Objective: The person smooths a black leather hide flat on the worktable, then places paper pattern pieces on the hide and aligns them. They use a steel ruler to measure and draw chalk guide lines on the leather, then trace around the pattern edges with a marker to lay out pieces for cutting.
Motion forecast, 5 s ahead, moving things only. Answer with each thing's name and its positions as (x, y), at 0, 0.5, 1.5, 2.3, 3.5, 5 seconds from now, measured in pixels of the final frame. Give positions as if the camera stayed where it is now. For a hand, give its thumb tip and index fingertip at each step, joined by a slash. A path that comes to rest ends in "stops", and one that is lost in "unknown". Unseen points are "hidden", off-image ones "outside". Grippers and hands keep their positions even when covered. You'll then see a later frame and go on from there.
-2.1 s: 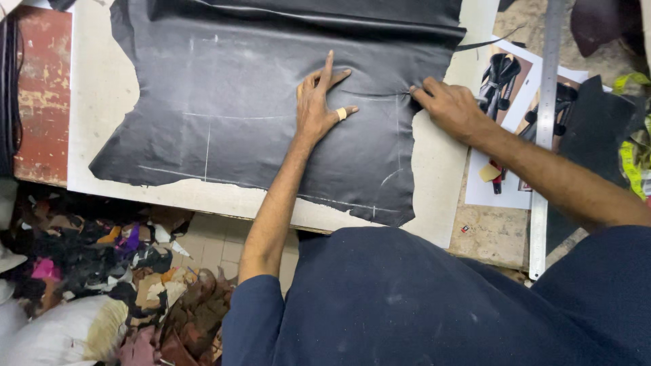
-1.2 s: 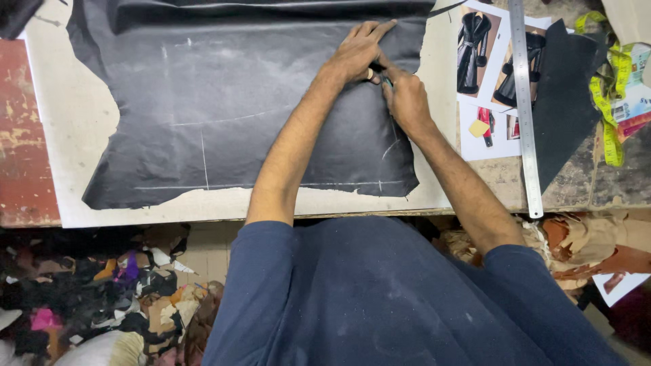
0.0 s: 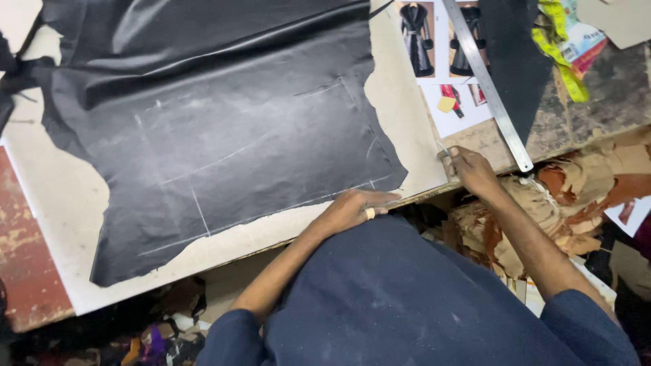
teal utility knife: (447, 156) (452, 182) (456, 177) (450, 156) (482, 153) (495, 169)
left hand: (385, 215)/(396, 200) (374, 221)/(385, 213) (419, 186)/(434, 175) (454, 151)/(460, 147) (484, 160)/(488, 151) (496, 175)/(500, 183)
right hand: (449, 152)/(442, 158) (452, 165)/(442, 183) (463, 176)/(465, 180) (468, 173)/(467, 156) (510, 147)/(506, 143) (510, 158)/(496, 173)

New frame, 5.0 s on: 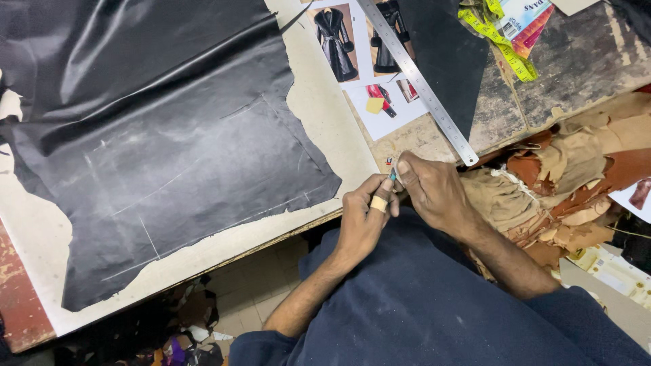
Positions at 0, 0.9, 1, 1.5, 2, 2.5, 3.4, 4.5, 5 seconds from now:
teal utility knife: (393, 175) (403, 183) (396, 179) (362, 159) (353, 167) (349, 176) (296, 168) (169, 241) (204, 225)
left hand: (389, 181)/(402, 189) (398, 185)/(410, 196) (391, 181)/(403, 186) (334, 138)/(346, 132) (322, 145)/(335, 141) (328, 158)/(348, 155) (280, 183)/(266, 165) (150, 251)/(132, 251) (148, 251)/(136, 256)
right hand: (400, 162)/(401, 177) (438, 153)/(438, 179) (443, 154)/(448, 165) (414, 176)/(410, 167) (389, 192)/(386, 182) (368, 188)/(363, 203) (301, 174)/(303, 175) (174, 245)/(161, 247) (208, 228)/(197, 231)

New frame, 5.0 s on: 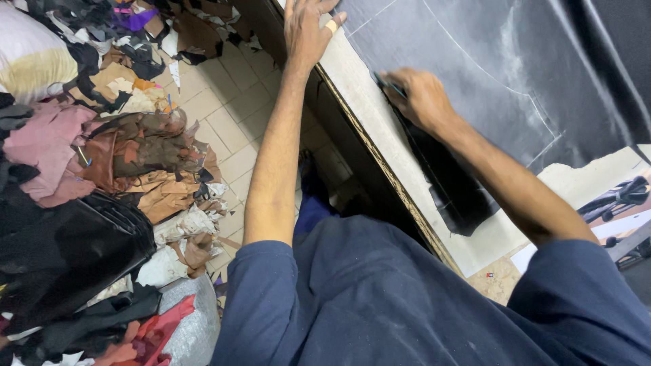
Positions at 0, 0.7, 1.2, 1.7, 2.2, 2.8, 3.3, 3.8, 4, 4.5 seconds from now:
black leather hide: (519, 76) (519, 76) (519, 76) (519, 76) (519, 76) (526, 140) (535, 149) (536, 147) (532, 143) (552, 139)
teal utility knife: (391, 84) (426, 132) (429, 158) (460, 209) (495, 208) (454, 186) (483, 179) (505, 176) (493, 180) (491, 211)
left hand: (346, 12)/outside (416, 154)/(425, 113) (410, 150)/(423, 111) (408, 147)/(420, 111) (432, 192)/(440, 170) (446, 203)/(444, 183) (453, 207)/(450, 184) (451, 206)/(446, 185) stops
right hand: (387, 90)/(380, 75) (419, 141)/(415, 125) (429, 165)/(424, 149) (462, 213)/(453, 199) (507, 221)/(498, 205) (469, 185)/(455, 180) (475, 187)/(459, 186) (501, 184)/(475, 176) (498, 186)/(487, 176) (504, 217)/(497, 206)

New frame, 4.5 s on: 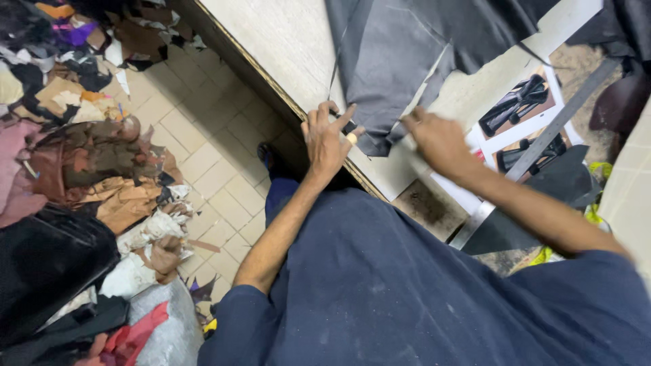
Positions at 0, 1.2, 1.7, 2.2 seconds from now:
black leather hide: (427, 36) outside outside outside
teal utility knife: (402, 129) (383, 8) (260, 7) (392, 149)
left hand: (361, 133)/(353, 107) (292, 82)/(282, 57) outside outside
right hand: (414, 132)/(406, 123) (370, 11)/outside (267, 15)/outside (380, 149)/(400, 148)

